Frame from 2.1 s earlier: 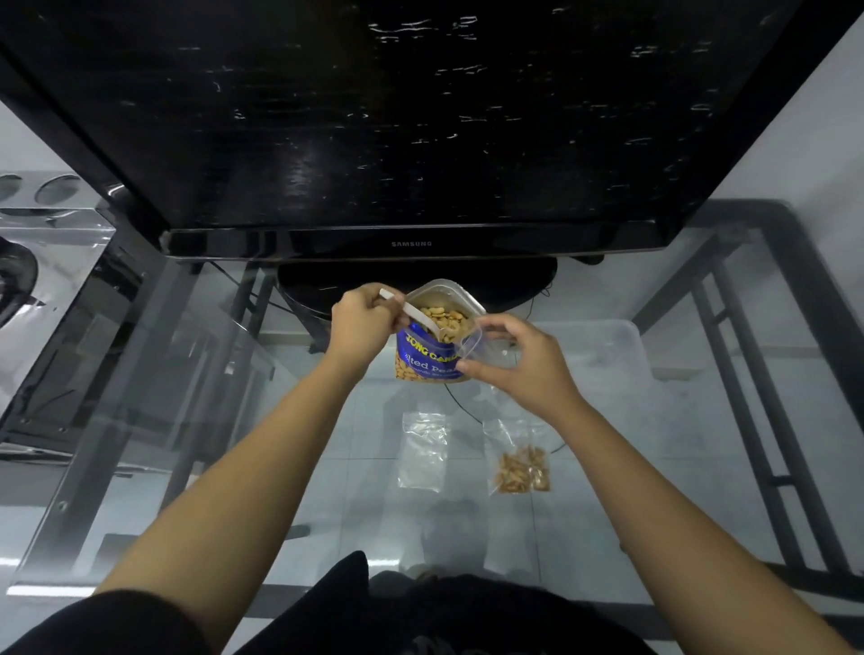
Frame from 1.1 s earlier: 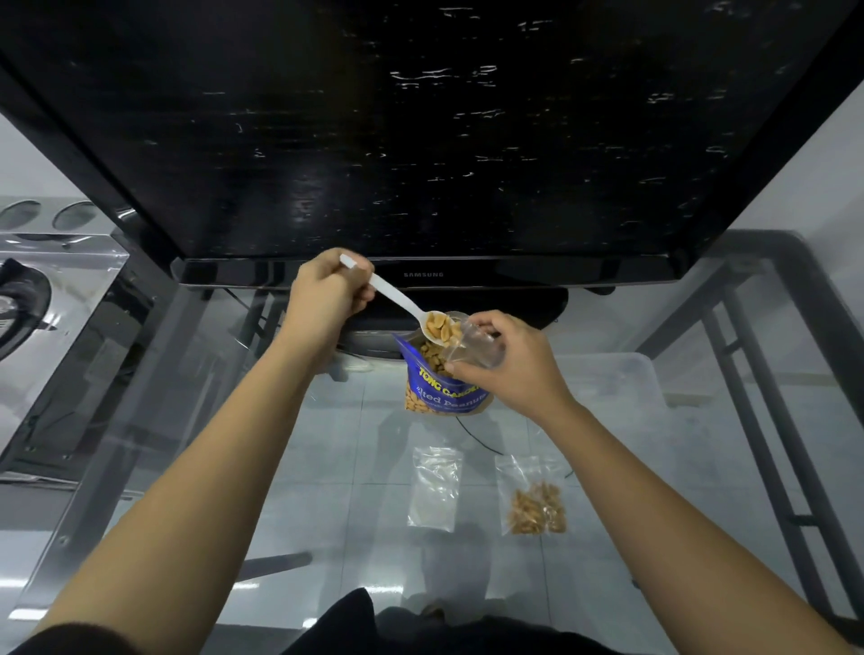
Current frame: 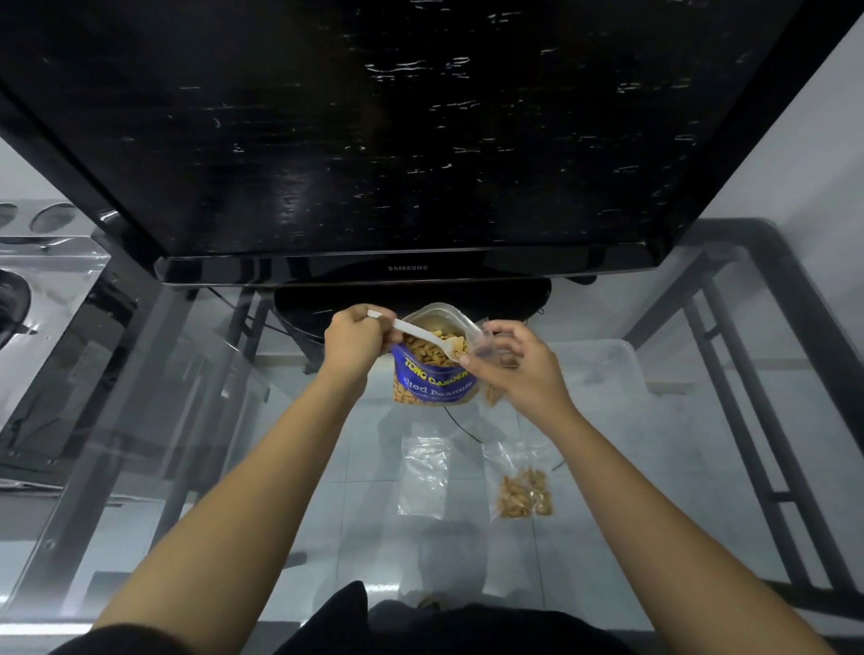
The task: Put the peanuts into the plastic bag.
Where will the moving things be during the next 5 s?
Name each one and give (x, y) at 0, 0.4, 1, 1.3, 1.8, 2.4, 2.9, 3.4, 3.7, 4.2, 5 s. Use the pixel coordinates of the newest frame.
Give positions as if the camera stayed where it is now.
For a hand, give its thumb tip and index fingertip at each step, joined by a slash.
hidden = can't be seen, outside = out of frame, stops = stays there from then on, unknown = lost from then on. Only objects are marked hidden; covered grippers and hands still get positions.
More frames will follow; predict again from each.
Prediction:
white plastic spoon: (419, 332) (389, 324) (409, 275) (400, 321) (411, 356) stops
small clear zip bag: (497, 359) (492, 344) (452, 328) (483, 337) (500, 430) (503, 485) (495, 486) (486, 488) stops
small clear zip bag: (424, 477) (424, 477) (424, 477) (424, 477) (424, 477) (424, 477) (426, 478) (425, 467) (436, 484) (473, 434) (491, 424)
left hand: (379, 319)/(393, 318) (344, 316)/(355, 312) (385, 241)/(390, 249) (370, 295)/(380, 293) (498, 460)/(489, 426) (491, 489)/(472, 483) (410, 468)/(408, 431) (414, 462)/(414, 460) (426, 436)/(424, 447) (458, 422)/(461, 405) (460, 397)/(467, 397)
right hand: (462, 357)/(482, 327) (464, 353)/(484, 318) (423, 328)/(454, 286) (458, 340)/(490, 316) (487, 400)/(516, 393) (513, 444)/(514, 438) (442, 455)/(438, 430) (436, 449)/(444, 442) (453, 439)/(467, 417) (476, 402)/(485, 378) (490, 387)/(492, 359)

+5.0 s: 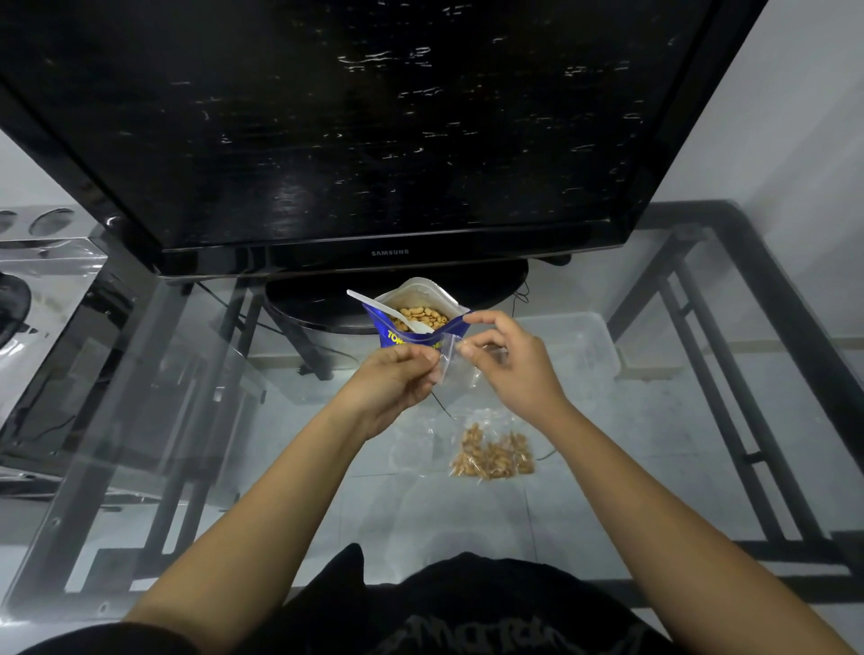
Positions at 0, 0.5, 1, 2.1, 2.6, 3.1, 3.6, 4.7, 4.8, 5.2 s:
white plastic spoon: (391, 312) (391, 312) (391, 312) (391, 312) (393, 308) (394, 283) (379, 304) (363, 268) (362, 257) (376, 214)
small clear zip bag: (459, 369) (464, 366) (467, 355) (456, 342) (472, 322) (465, 318) (466, 317) (439, 286) (431, 284) (421, 277)
left hand: (436, 357)/(442, 355) (441, 351)/(432, 340) (426, 350)/(411, 327) (421, 326)/(430, 332) (357, 276)/(338, 289) (383, 261)/(379, 266) (353, 272)/(355, 284) (308, 240)/(322, 247) (312, 225)/(326, 232) (346, 159)/(350, 176)
right hand: (462, 344)/(463, 319) (461, 343)/(469, 312) (466, 342)/(490, 309) (429, 368)/(442, 301) (444, 345)/(460, 308) (441, 342)/(457, 310) (442, 341)/(458, 309) (421, 315)/(440, 278) (409, 311)/(429, 276) (404, 293)/(430, 265)

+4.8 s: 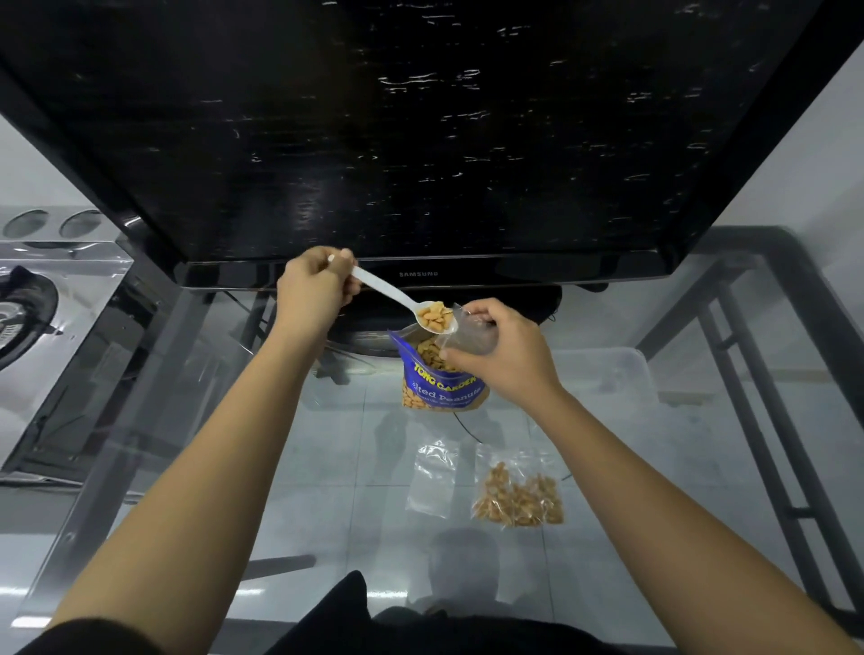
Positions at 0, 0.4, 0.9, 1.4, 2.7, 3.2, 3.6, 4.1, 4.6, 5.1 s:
white plastic spoon: (394, 293) (417, 261) (439, 335) (413, 335) (380, 241) (417, 343) stops
small clear zip bag: (471, 335) (462, 330) (501, 359) (509, 355) (470, 322) (553, 410) (595, 464) (593, 493) (588, 497) (584, 501)
left hand: (342, 253)/(357, 262) (386, 198)/(388, 213) (418, 303)/(423, 314) (365, 308)/(375, 318) (327, 196)/(344, 216) (415, 319)/(378, 288) (597, 498)/(580, 474) (580, 503)/(572, 505) (503, 458)/(487, 462) (423, 468)/(408, 438)
right hand: (441, 350)/(463, 312) (437, 332)/(465, 302) (473, 349)/(495, 330) (482, 347)/(501, 324) (445, 326)/(477, 288) (529, 393)/(561, 385) (583, 433)/(610, 435) (597, 457)/(595, 457) (571, 444)/(572, 437) (447, 445)/(454, 417)

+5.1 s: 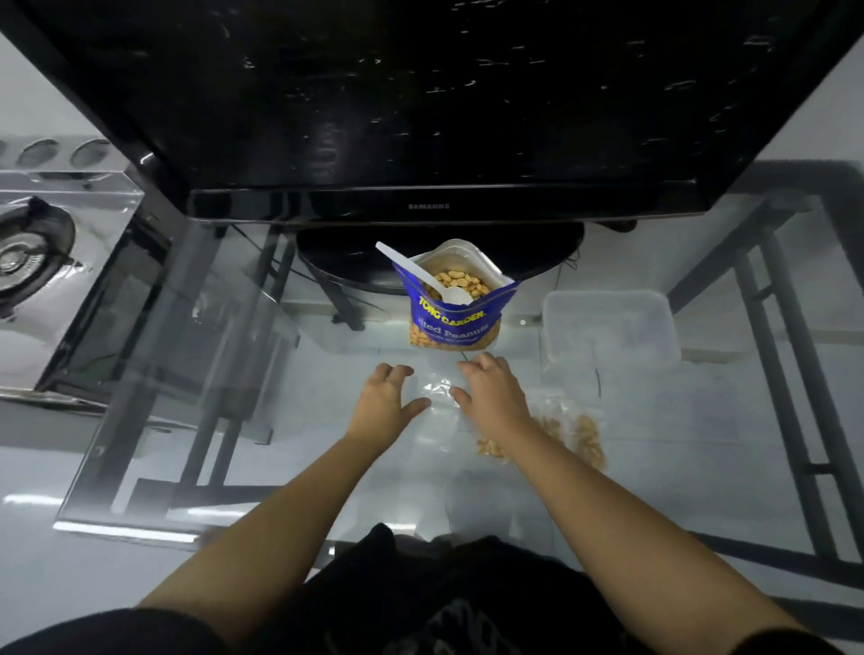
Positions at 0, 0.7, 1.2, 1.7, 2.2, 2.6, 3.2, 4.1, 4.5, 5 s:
white plastic spoon: (425, 275) (425, 275) (425, 275) (425, 275) (425, 275) (425, 275) (425, 275) (433, 278) (434, 269) (394, 244)
small clear zip bag: (437, 411) (442, 413) (436, 385) (461, 351) (469, 343) (471, 315) (472, 294) (506, 287) (513, 286) (486, 264)
left hand: (428, 404)/(414, 375) (427, 427)/(420, 413) (430, 373)/(431, 360) (436, 328)/(451, 333) (433, 314)/(440, 319) (417, 284)/(424, 289) (441, 280)/(450, 279) (423, 243)/(421, 263) (399, 233)/(405, 256) (350, 205)/(359, 221)
right hand: (452, 383)/(461, 357) (444, 387)/(447, 373) (443, 365)/(460, 331) (468, 351)/(479, 317) (484, 345)/(489, 294) (493, 328)/(501, 267) (443, 315)/(465, 255) (475, 305)/(494, 271) (479, 302)/(499, 265) (462, 285)/(486, 241)

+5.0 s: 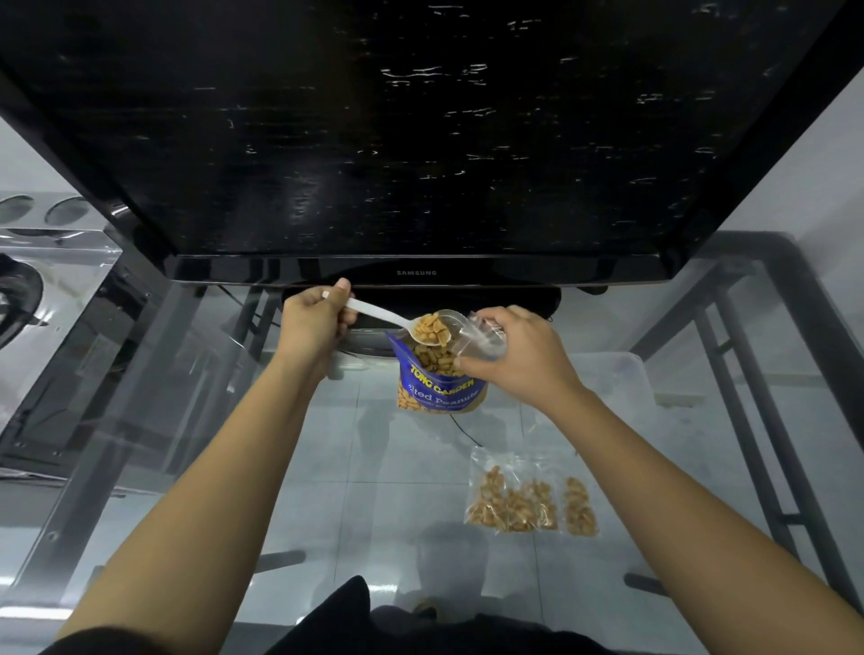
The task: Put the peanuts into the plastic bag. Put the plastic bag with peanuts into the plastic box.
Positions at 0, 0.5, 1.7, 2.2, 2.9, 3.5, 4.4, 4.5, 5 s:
white plastic spoon: (387, 316) (405, 284) (390, 268) (431, 342) (398, 329) (417, 290) (361, 467) (363, 461) (361, 457)
small clear zip bag: (478, 339) (459, 335) (496, 336) (504, 369) (503, 350) (459, 334) (455, 484) (451, 484) (443, 479)
left hand: (344, 279)/(353, 296) (386, 220)/(386, 250) (362, 201)/(364, 235) (414, 307)/(418, 327) (359, 298)/(365, 314) (425, 228)/(410, 245) (358, 481)/(362, 479) (363, 482)/(365, 481) (359, 519)/(361, 491)
right hand: (454, 357)/(475, 313) (422, 341)/(448, 304) (467, 328)/(490, 295) (477, 357)/(487, 342) (474, 359)/(498, 323) (415, 330)/(452, 286) (432, 460)/(453, 464) (427, 459)/(448, 453) (443, 473)/(447, 445)

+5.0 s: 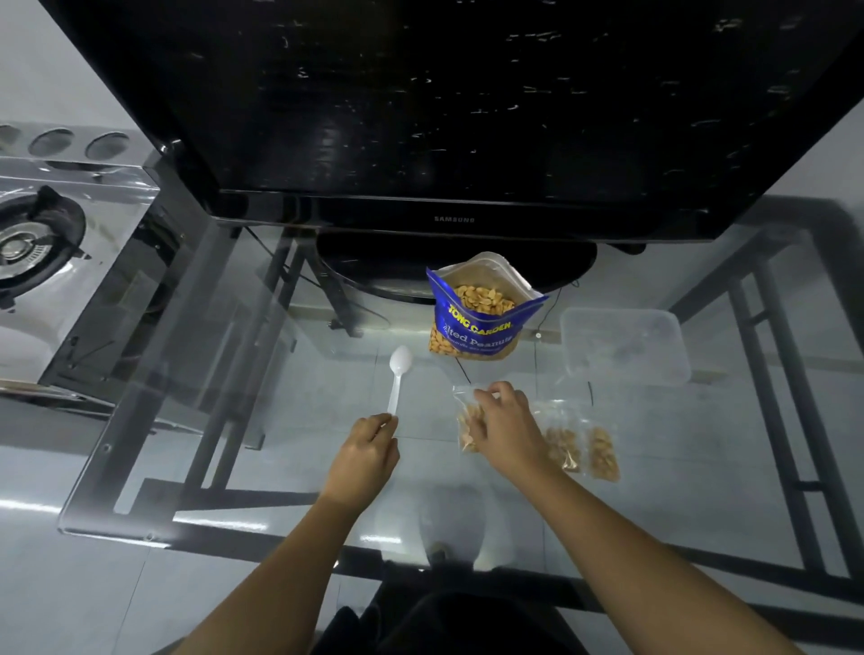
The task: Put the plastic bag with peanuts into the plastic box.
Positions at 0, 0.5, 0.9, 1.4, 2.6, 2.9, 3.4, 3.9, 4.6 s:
left hand: (389, 453)/(392, 427) (422, 302)/(419, 258) (439, 285)/(448, 266) (429, 285)/(434, 278) (428, 284)/(425, 280) (427, 287)/(429, 262) (452, 399)/(446, 383) (458, 397)/(452, 393) (476, 392)/(474, 394)
right hand: (473, 413)/(476, 389) (528, 311)/(538, 277) (522, 305)/(521, 286) (526, 302)/(527, 299) (524, 297)/(528, 294) (524, 301)/(526, 283) (507, 392)/(499, 386) (483, 393)/(484, 389) (487, 398)/(485, 398)

